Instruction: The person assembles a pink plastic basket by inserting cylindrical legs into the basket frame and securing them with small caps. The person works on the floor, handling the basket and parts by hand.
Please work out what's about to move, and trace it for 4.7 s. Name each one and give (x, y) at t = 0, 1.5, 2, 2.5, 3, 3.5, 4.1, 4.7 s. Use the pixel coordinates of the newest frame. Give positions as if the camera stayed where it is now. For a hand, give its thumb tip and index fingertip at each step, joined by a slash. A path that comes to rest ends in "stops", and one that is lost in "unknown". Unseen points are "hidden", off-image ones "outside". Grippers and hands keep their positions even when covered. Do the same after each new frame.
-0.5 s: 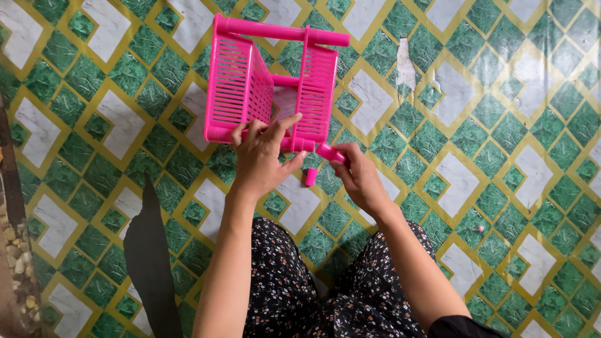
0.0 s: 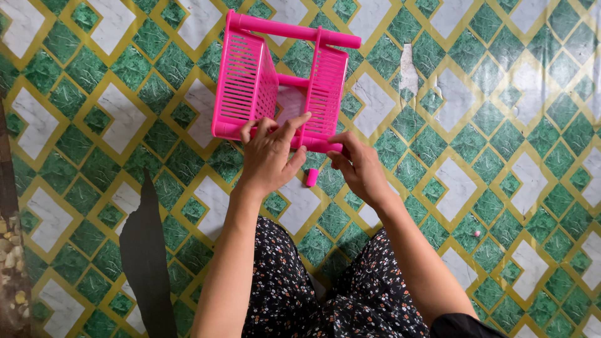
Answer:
pink two-tier plastic basket rack: (280, 83) (300, 84) (298, 89) (303, 96) (302, 95) (301, 94) (298, 98) (300, 120)
short pink cylindrical leg cap: (332, 146) (366, 20) (345, 26) (346, 33) (345, 30) (345, 28) (343, 30) hidden
short pink cylindrical leg cap: (312, 177) (312, 177) (332, 169) (352, 161) (347, 154) (340, 152) (334, 171) hidden
left hand: (305, 145)/(308, 112) (322, 163)/(316, 152) (322, 162)/(314, 154) (322, 169)/(319, 156) (321, 168)/(319, 155) (322, 166)/(319, 155) (263, 132)/(240, 117) (280, 161)/(285, 144)
right hand: (330, 154)/(332, 143) (350, 165)/(347, 164) (330, 201)/(320, 191) (349, 174)/(352, 160) (344, 164)/(346, 156) (342, 162)/(349, 156) (357, 175)/(356, 167) (367, 185)/(363, 178)

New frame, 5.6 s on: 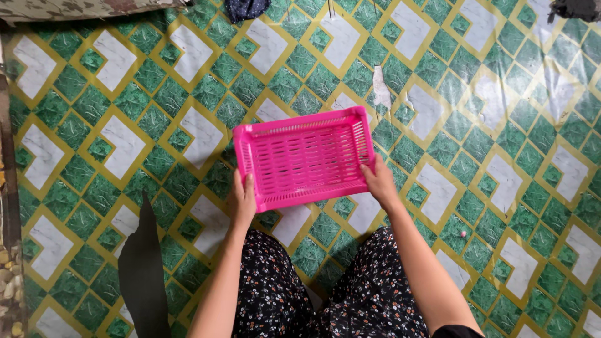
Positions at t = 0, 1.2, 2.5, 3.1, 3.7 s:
pink two-tier plastic basket rack: (304, 158) (320, 192) (321, 109) (320, 119) (335, 131)
left hand: (250, 177)/(246, 169) (302, 123)/(303, 110) (267, 144)/(264, 140) (263, 152)/(256, 143) (253, 209)/(258, 192)
right hand: (362, 166)/(367, 157) (319, 124)/(311, 106) (381, 129)/(375, 129) (382, 138)/(385, 133) (362, 199)/(358, 193)

